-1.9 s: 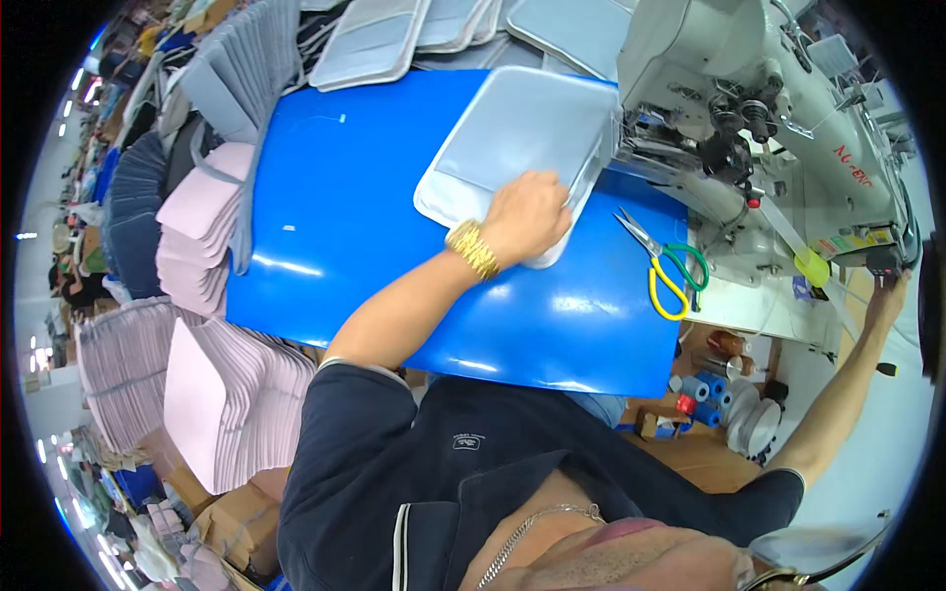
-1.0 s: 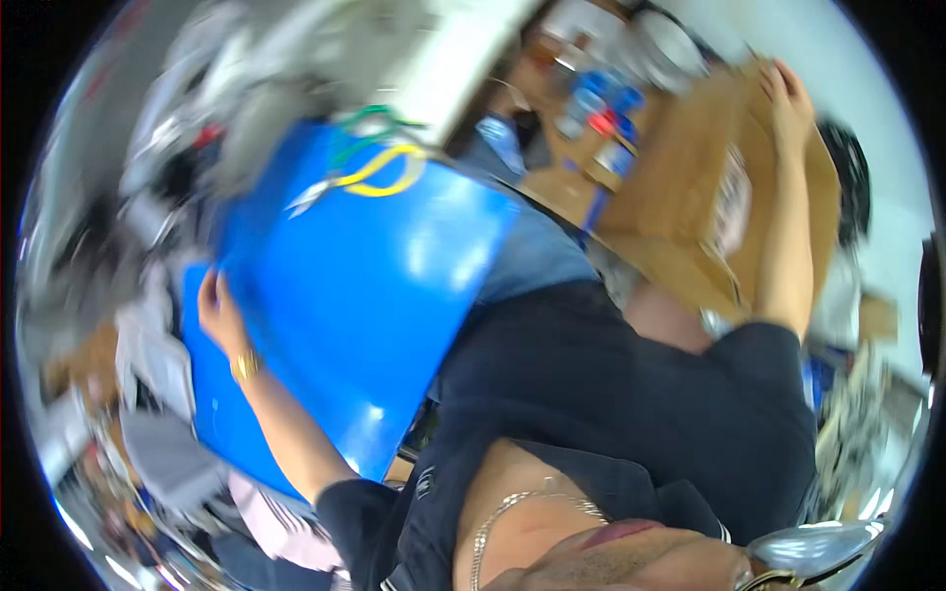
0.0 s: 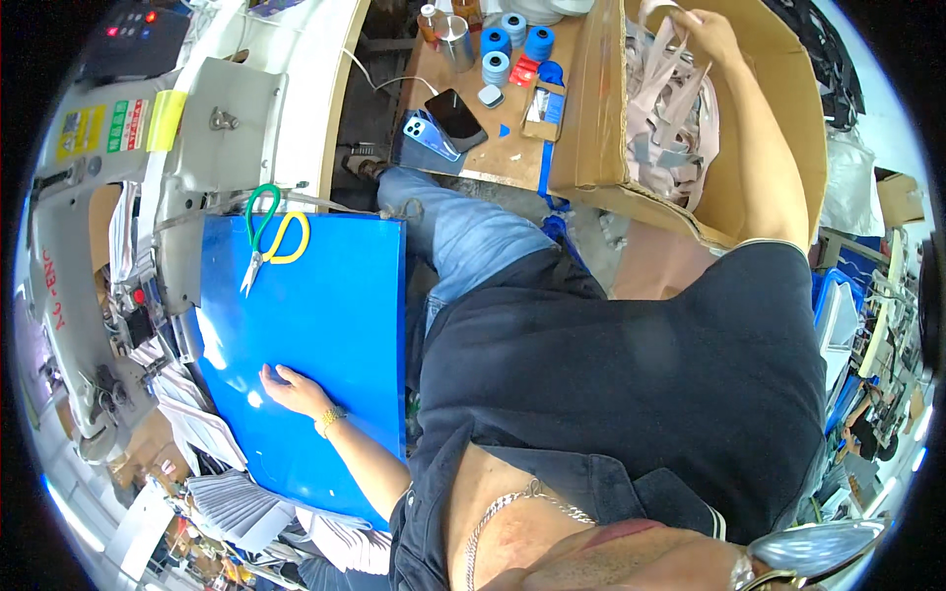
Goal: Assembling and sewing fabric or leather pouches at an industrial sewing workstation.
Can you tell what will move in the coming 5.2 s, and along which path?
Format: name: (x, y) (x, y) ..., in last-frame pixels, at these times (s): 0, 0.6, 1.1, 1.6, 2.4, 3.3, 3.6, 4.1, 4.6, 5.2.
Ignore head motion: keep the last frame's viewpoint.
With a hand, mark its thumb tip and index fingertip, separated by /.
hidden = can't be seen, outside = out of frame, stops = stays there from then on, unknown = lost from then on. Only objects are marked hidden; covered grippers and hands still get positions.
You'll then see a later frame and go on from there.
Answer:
pale pink zipper strip loop: (665, 44) outside outside (258, 428) (295, 372) (281, 348) (286, 342) (282, 348) (259, 357) (307, 395)
grey-blue fabric pocket panel: hidden hidden hidden hidden hidden hidden hidden (328, 576) (311, 435) (361, 440)
left hand: (276, 366)/(262, 367) (285, 362)/(273, 358) (290, 357)/(273, 353) (204, 495)/(192, 461) (250, 460)/(250, 439) (302, 488)/(298, 488) (351, 534)/(352, 532) outside (352, 507)/(347, 491) (334, 407)/(321, 403)

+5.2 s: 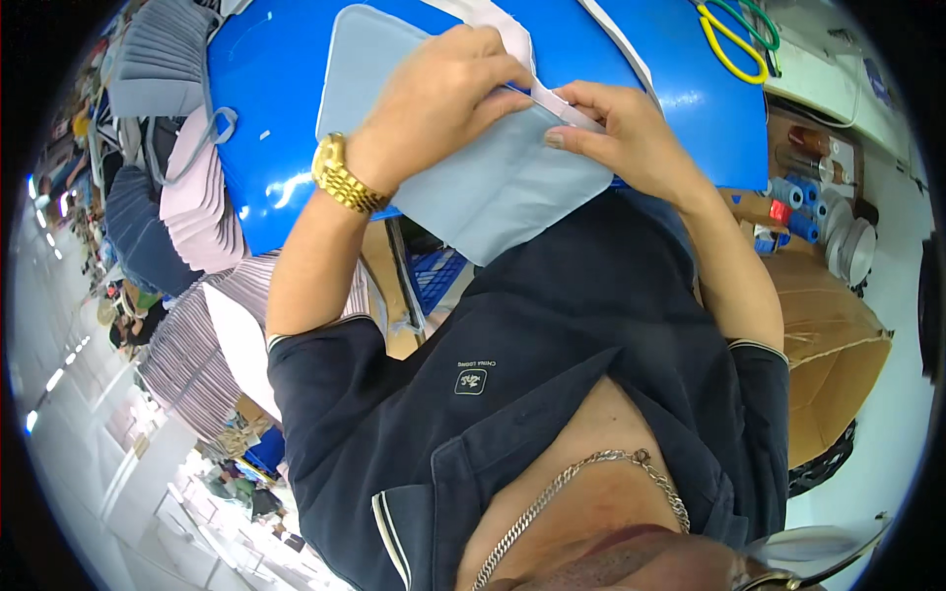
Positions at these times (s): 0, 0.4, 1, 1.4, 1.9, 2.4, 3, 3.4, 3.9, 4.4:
pale pink zipper strip loop: (520, 52) (520, 44) (498, 39) (452, 17) outside outside (635, 18) outside outside hidden
grey-blue fabric pocket panel: (466, 148) (452, 149) (449, 151) (450, 145) (476, 80) outside outside outside outside outside
left hand: (524, 99)/(525, 77) (515, 90)/(511, 83) (515, 99)/(513, 94) (493, 85)/(486, 77) outside unknown
right hand: (549, 134)/(553, 116) (545, 142)/(552, 131) (543, 140)/(538, 128) (550, 133)/(544, 121) (615, 80)/(604, 70) (694, 2)/outside outside outside outside outside

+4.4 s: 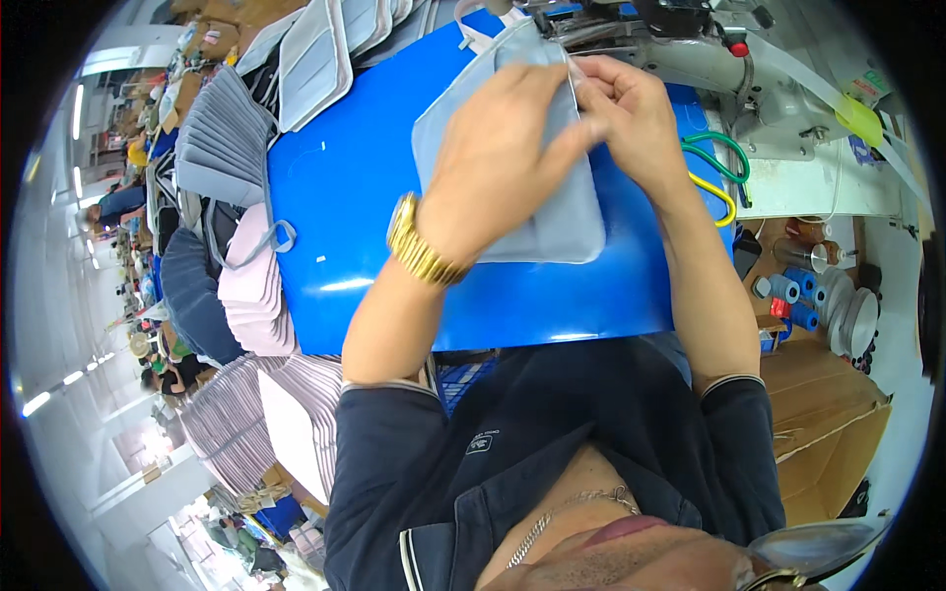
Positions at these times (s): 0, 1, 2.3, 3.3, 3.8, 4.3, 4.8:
pale pink zipper strip loop: (495, 30) (575, 131) (568, 79) (562, 144) (548, 130) (588, 157) (592, 174)
grey-blue fabric pocket panel: (517, 155) (431, 78) (533, 187) (456, 80) (423, 90) (503, 155) (506, 152)
left hand: (574, 133)/(563, 85) (470, 108)/(545, 84) (574, 335)/(613, 314) (480, 132)/(547, 116) (490, 92)/(531, 59) (581, 127)/(551, 64) (512, 250)/(552, 227)
right hand: (568, 80)/(556, 72) (558, 81)/(540, 66) (559, 85)/(534, 69) (558, 82)/(536, 65) (553, 86)/(539, 73) (577, 111)/(564, 111) (610, 197)/(596, 162)

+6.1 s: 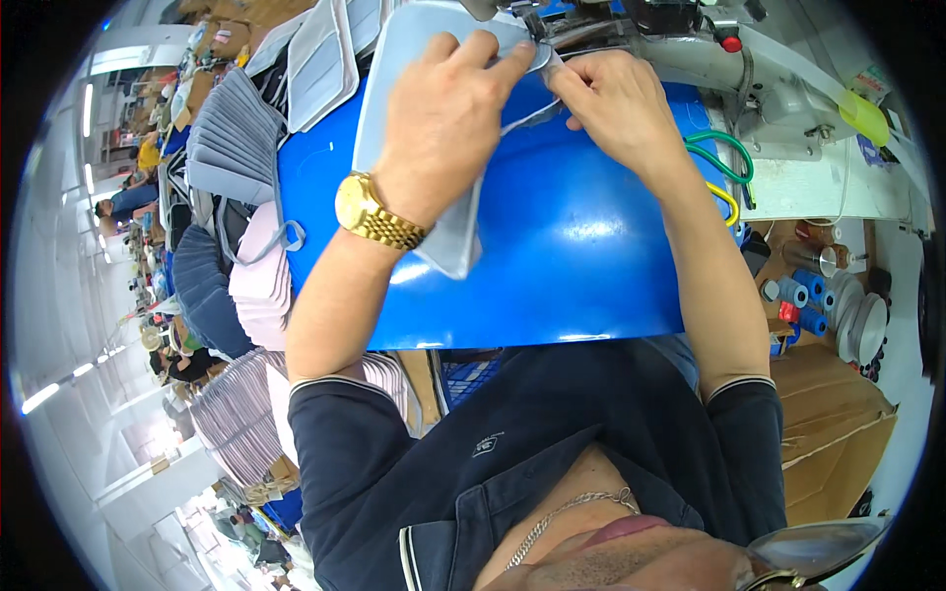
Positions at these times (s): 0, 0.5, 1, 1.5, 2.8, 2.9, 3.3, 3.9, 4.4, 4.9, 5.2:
pale pink zipper strip loop: (544, 106) (578, 159) hidden hidden (569, 120) (585, 116) hidden hidden hidden hidden (382, 295)
grey-blue fabric pocket panel: (436, 118) (553, 217) (511, 178) (509, 161) (488, 78) (509, 74) (502, 56) (495, 94) (535, 178) (496, 180) (448, 291)
pink fabric panel: (281, 406) (281, 406) (281, 406) (281, 406) (281, 406) (281, 406) (281, 406) (281, 406) (281, 406) (309, 405) (286, 370)
left hand: (484, 85)/(526, 52) (557, 91)/(534, 64) (415, 138)/(375, 121) (446, 206)/(457, 197) (406, 95)/(391, 89) (458, 104)/(417, 77) (555, 108)/(555, 51) (557, 137)/(572, 110) (399, 334)/(378, 308) (278, 395)/(274, 407) (232, 394)/(234, 389)
right hand: (559, 75)/(580, 102) (578, 183)/(593, 207) (569, 147)/(564, 181) (718, 39)/(699, 57) unknown

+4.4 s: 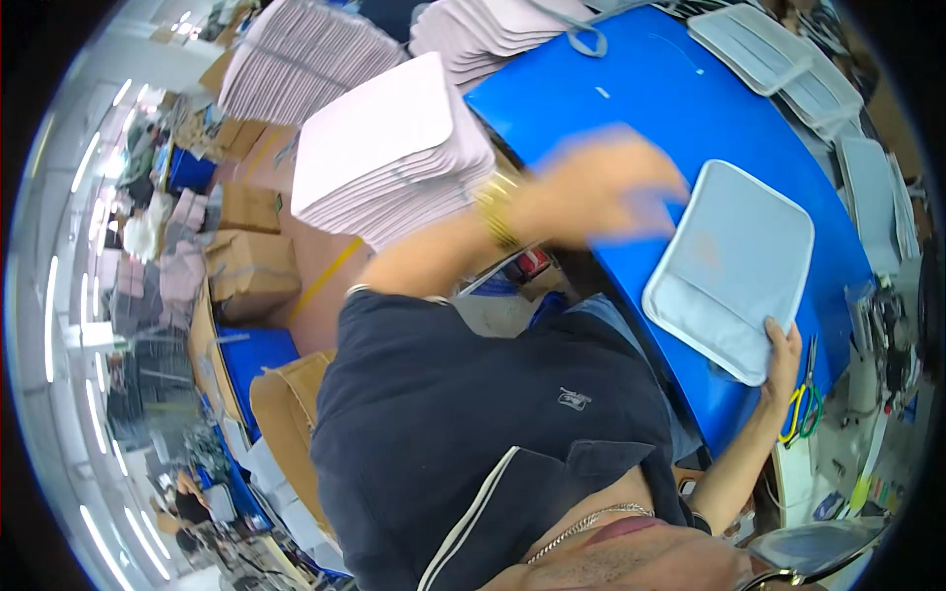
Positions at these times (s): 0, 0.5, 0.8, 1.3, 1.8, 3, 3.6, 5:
pale pink zipper strip loop: hidden hidden (741, 229) (766, 298) (794, 332) (797, 356) (801, 361) (834, 316)
grey-blue fabric pocket panel: (732, 269) (749, 251) (713, 268) (707, 302) (730, 334) (739, 340) (743, 342) (766, 301)
pink fabric panel: (370, 136) (365, 123) (445, 78) (802, 301) (793, 267) (802, 324) (810, 334) (813, 406)
left hand: (642, 225)/(662, 195) (355, 83)/(330, 87) (363, 24)/(363, 25) (769, 241)/(775, 232) (784, 299)/(793, 274) (772, 274)/(785, 276) (781, 262)/(796, 272) (841, 267)/(842, 260)
right hand: (767, 320)/(768, 301) (824, 306)/(817, 308) (776, 325)/(773, 321) (779, 345)/(801, 352) (792, 357)/(808, 371) (796, 398)/(803, 418) (797, 399)/(802, 414) (825, 323)/(832, 291)

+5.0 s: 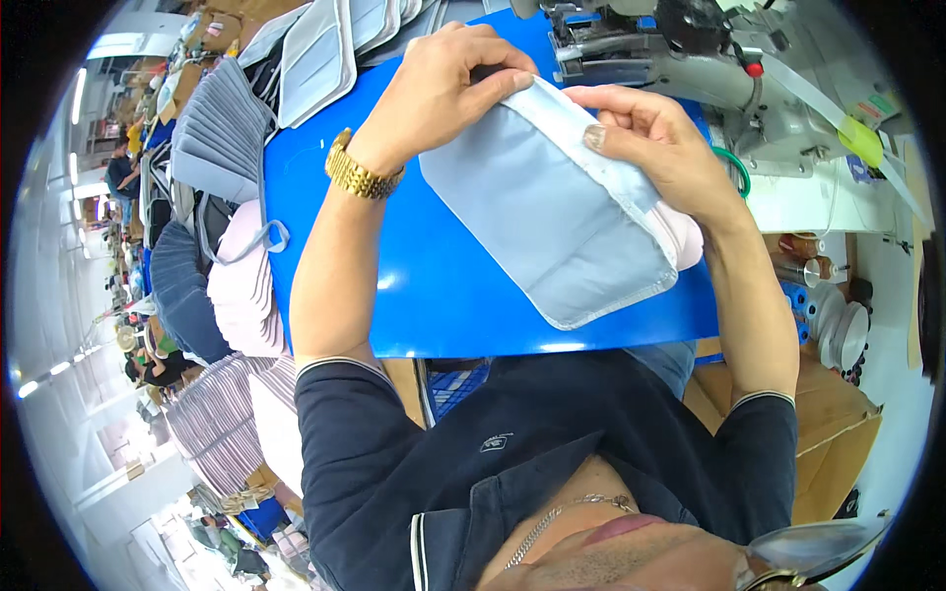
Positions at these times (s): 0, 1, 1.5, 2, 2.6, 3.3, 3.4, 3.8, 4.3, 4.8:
pale pink zipper strip loop: (576, 133) (580, 109) (561, 88) (558, 95) (560, 77) (567, 159) (568, 171) (577, 140) (568, 90) (552, 70)
grey-blue fabric pocket panel: (535, 214) (516, 136) (494, 64) (487, 62) (487, 62) (461, 142) (502, 187) (501, 151) (479, 99) (462, 72)
pink fabric panel: (677, 236) (619, 186) (580, 106) (582, 91) (580, 93) (534, 229) (593, 209) (599, 193) (596, 174) (565, 97)
left hand: (524, 85)/(520, 73) outside (546, 105)/(524, 83) (552, 146)/(559, 89) (557, 125)/(574, 103) (569, 77)/(561, 56) (569, 80)/(561, 60) (608, 249)/(589, 191) (580, 136)/(578, 110) (544, 97)/(547, 60)
right hand: (588, 142)/(559, 105) (582, 93)/(573, 79) (587, 79)/(579, 78) (557, 123)/(591, 133) (538, 124)/(532, 153) (552, 89)/(547, 124) (563, 101)/(571, 132) (584, 215)/(575, 227) (579, 137)/(571, 155) (556, 83)/(577, 123)

